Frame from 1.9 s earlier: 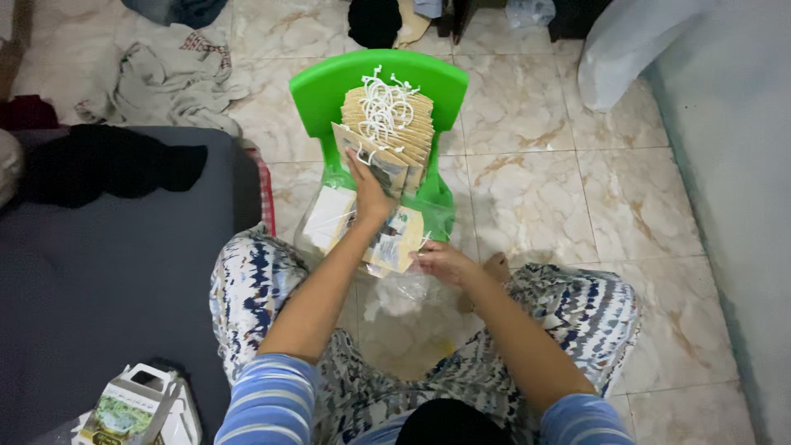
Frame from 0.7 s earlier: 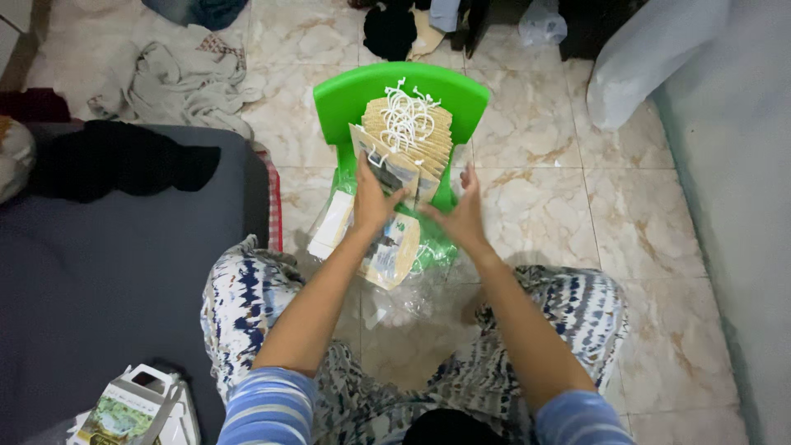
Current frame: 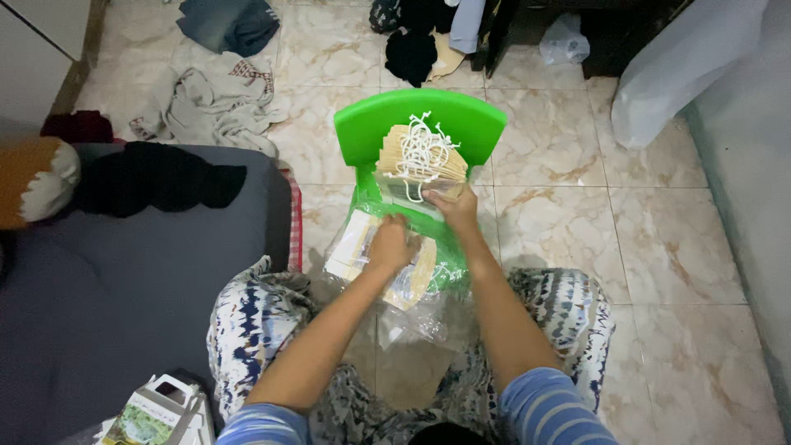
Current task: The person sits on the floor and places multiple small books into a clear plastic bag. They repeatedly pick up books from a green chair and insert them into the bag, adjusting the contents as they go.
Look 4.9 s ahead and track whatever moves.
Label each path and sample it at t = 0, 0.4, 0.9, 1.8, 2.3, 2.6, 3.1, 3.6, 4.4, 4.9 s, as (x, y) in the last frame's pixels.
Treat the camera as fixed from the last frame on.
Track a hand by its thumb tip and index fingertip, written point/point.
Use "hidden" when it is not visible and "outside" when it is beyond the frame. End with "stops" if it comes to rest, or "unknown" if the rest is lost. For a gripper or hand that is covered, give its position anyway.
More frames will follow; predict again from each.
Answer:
clear plastic bag: (393, 269) (389, 262) (398, 256) (333, 203) (390, 201) (371, 185) (341, 162) (343, 173) (368, 165) (404, 177)
stack of yellow printed paper bags: (421, 164) (448, 180) (583, 211) (411, 244) (395, 273) (397, 274) (394, 266) stops
yellow printed paper bag 1: hidden hidden hidden hidden hidden hidden (402, 217) (421, 204) (432, 205) hidden
left hand: (423, 236)/(405, 215) (456, 299)/(446, 255) (434, 249)/(445, 228) (302, 187)/(295, 177) (335, 171)/(330, 169) (305, 156)/(301, 154) (285, 152)/(280, 149) (292, 150)/(286, 148) (326, 147)/(320, 144) (326, 172)/(328, 146)
right hand: (425, 195)/(440, 184) (454, 194)/(473, 193) (551, 213)/(571, 205) (420, 237)/(427, 233) (434, 239)/(478, 198) (417, 227)/(446, 205) (397, 223)/(441, 195) (435, 212)/(456, 207) (462, 212)/(488, 203) (443, 192)/(445, 176)

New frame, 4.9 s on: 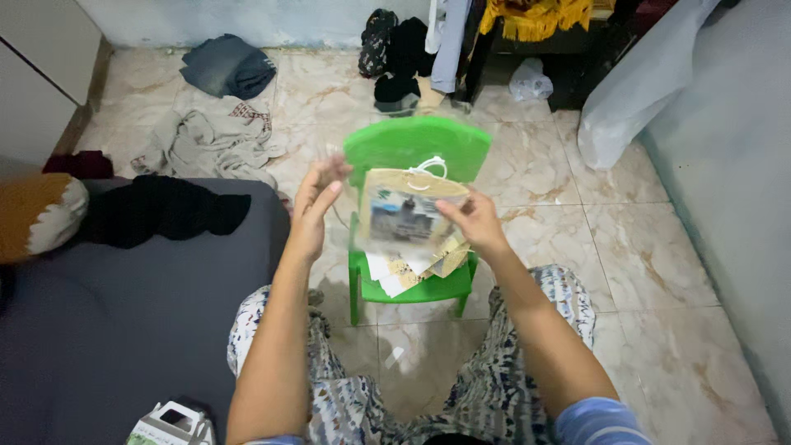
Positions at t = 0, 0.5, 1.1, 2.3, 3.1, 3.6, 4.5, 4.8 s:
clear plastic bag: (405, 192) (442, 182) (462, 162) (371, 195) (373, 270) (379, 276) (378, 270) (377, 265)
yellow printed paper bag 1: hidden hidden hidden hidden (429, 220) (429, 220) (442, 214) (508, 191)
left hand: (338, 189)/(339, 166) (375, 198)/(371, 190) (361, 186)/(368, 184) (317, 220)/(336, 212) (313, 261)/(318, 271) (317, 273)/(336, 271) stops
right hand: (439, 205)/(439, 192) (495, 185)/(487, 171) (506, 187)/(499, 172) (425, 248)/(457, 202) (430, 271)/(427, 271) (424, 281)/(416, 275) (475, 207)/(486, 206) (552, 211)/(562, 205)

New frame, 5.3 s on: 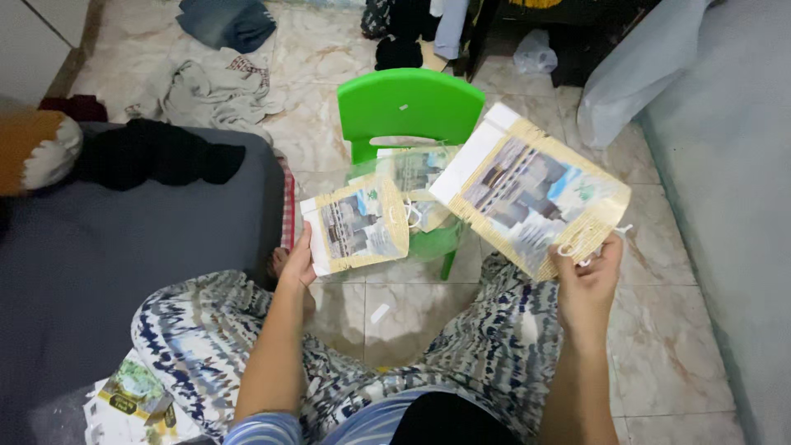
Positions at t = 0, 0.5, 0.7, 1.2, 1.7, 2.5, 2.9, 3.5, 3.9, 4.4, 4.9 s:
clear plastic bag: (377, 222) (368, 231) (372, 236) (397, 246) (404, 246) (396, 246) (356, 205) (363, 168) (387, 172) (388, 171) (358, 179)
yellow printed paper bag 1: (531, 192) (468, 236) (436, 238) (394, 249) (390, 248) (376, 244) (328, 206) (355, 180) (367, 190) (363, 191) (338, 194)
yellow printed paper bag 2: (414, 171) (414, 171) (414, 171) (414, 171) (414, 171) (414, 171) (414, 171) (432, 171) (432, 170) (438, 161) (546, 127)
left hand: (307, 223)/(330, 222) (309, 223)/(329, 221) (315, 225)/(333, 223) (331, 229)/(349, 225) (341, 234)/(355, 231) (328, 241)/(334, 227) (279, 198)/(289, 191) (318, 188)/(339, 178) (332, 191)/(350, 182) (328, 190)/(348, 183) (298, 198)/(316, 191)
right hand: (553, 247)/(585, 226) (510, 259)/(521, 237) (480, 257)/(487, 231) (451, 256)/(450, 244) (442, 252)/(442, 249) (426, 244)/(429, 221) (515, 182)/(506, 173) (437, 193)/(472, 179) (441, 193)/(465, 179) (464, 173)/(481, 165) (574, 175)/(587, 171)

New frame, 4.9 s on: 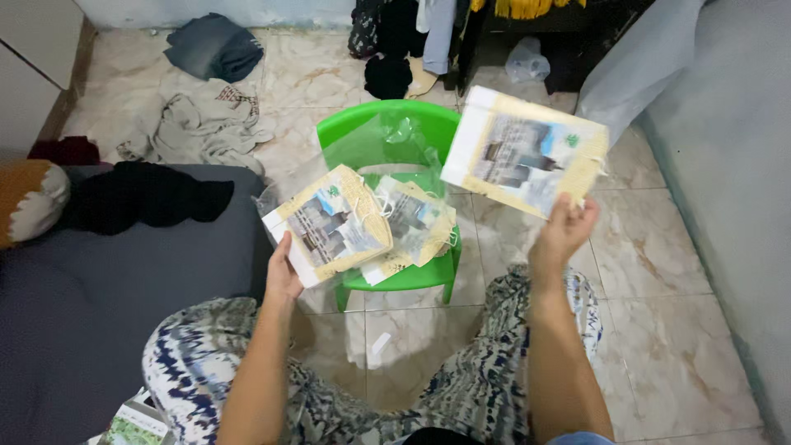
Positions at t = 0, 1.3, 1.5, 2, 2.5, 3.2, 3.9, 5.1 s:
clear plastic bag: (346, 210) (381, 243) (382, 245) (389, 251) (387, 241) (391, 248) (395, 261) (335, 205)
yellow printed paper bag 2: (524, 155) (369, 244) (367, 247) (368, 254) (371, 246) (378, 249) (382, 264) (314, 231)
left hand: (287, 235)/(304, 226) (325, 241)/(334, 241) (322, 245)/(333, 239) (336, 262)/(341, 242) (334, 254)/(337, 232) (338, 246)/(340, 230) (343, 247)/(352, 245) (277, 236)/(294, 223)
right hand: (560, 195)/(573, 190) (433, 243)/(430, 242) (431, 247)/(428, 248) (434, 255)/(434, 248) (437, 244)/(441, 210) (418, 244)/(423, 227) (425, 263)/(414, 242) (429, 235)/(456, 224)

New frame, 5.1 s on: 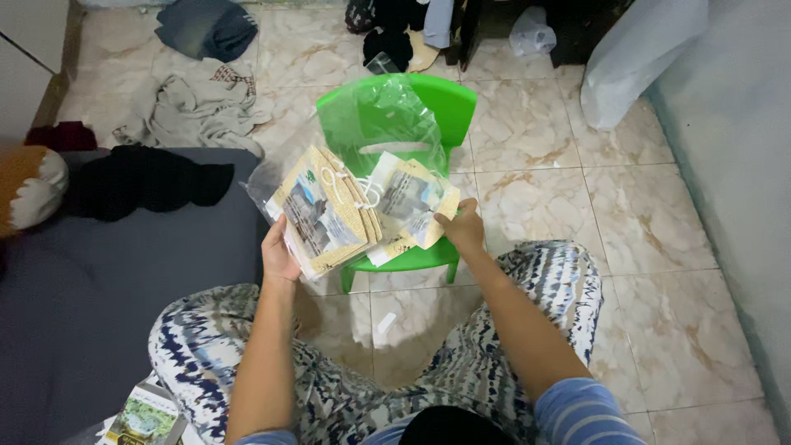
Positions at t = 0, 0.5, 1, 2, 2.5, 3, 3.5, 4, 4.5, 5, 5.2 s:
clear plastic bag: (340, 185) (340, 192) (343, 199) (355, 217) (379, 231) (387, 234) (389, 238) (328, 186) (341, 189) (341, 190) (342, 196)
yellow printed paper bag 2: (319, 213) (320, 219) (313, 230) (346, 225) hidden hidden hidden hidden hidden hidden hidden
yellow printed paper bag 3: (413, 198) (436, 189) (483, 148) (472, 188) (406, 223) (375, 237) (372, 243) (310, 211) (316, 218) (317, 217) (324, 218)
yellow printed paper bag 4: hidden hidden (377, 193) (377, 193) (377, 193) (377, 193) (377, 193) (377, 193) (398, 198) (417, 185) (446, 168)
left hand: (282, 217)/(299, 204) (288, 219)/(306, 206) (289, 220)/(308, 208) (304, 219)/(308, 207) (329, 222)/(332, 221) (337, 221)/(344, 220) (342, 224)/(349, 224) (273, 215)/(294, 204) (283, 219)/(307, 208) (286, 217)/(309, 208) (290, 216)/(311, 208)
right hand: (436, 217)/(464, 206) (476, 196)/(481, 192) (538, 180)/(542, 172) (528, 185)/(528, 175) (460, 211)/(452, 206) (441, 230)/(438, 219) (430, 234)/(434, 224) (475, 191)/(472, 181) (421, 213)/(449, 188) (459, 188)/(469, 183) (501, 176)/(509, 171)

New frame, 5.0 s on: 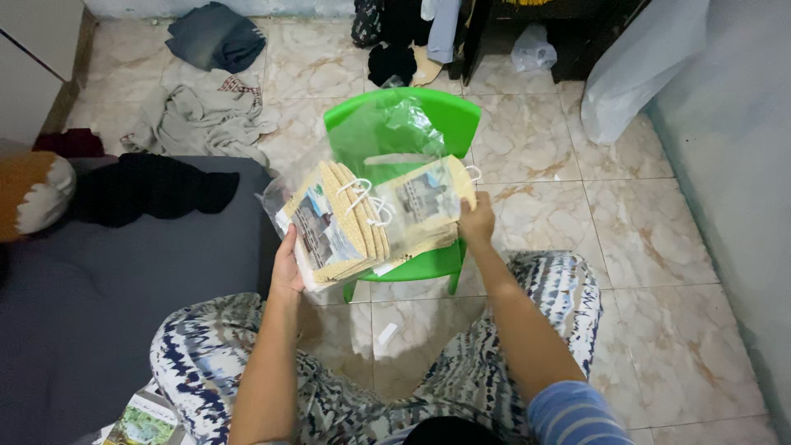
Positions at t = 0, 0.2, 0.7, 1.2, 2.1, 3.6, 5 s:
clear plastic bag: (346, 200) (348, 207) (354, 214) (353, 219) (363, 235) (326, 219) (342, 218)
yellow printed paper bag 3: (324, 227) (331, 228) (339, 228) (342, 231) (336, 245) hidden hidden
yellow printed paper bag 4: (426, 198) (458, 183) (493, 161) (448, 189) (366, 228) (316, 230) (325, 234)
yellow printed paper bag 5: hidden hidden (409, 213) (409, 213) (409, 213) (409, 213) (504, 170)
left hand: (292, 226)/(315, 218) (296, 226)/(316, 218) (301, 226)/(316, 218) (303, 226)/(319, 219) (318, 230)/(328, 228) (283, 234)/(291, 226) (290, 234)/(304, 224)
right hand: (462, 200)/(472, 195) (504, 189)/(512, 184) (539, 197)/(550, 188) (518, 204)/(522, 198) (473, 217)/(472, 209) (482, 192)/(477, 189) (551, 192)/(558, 186)

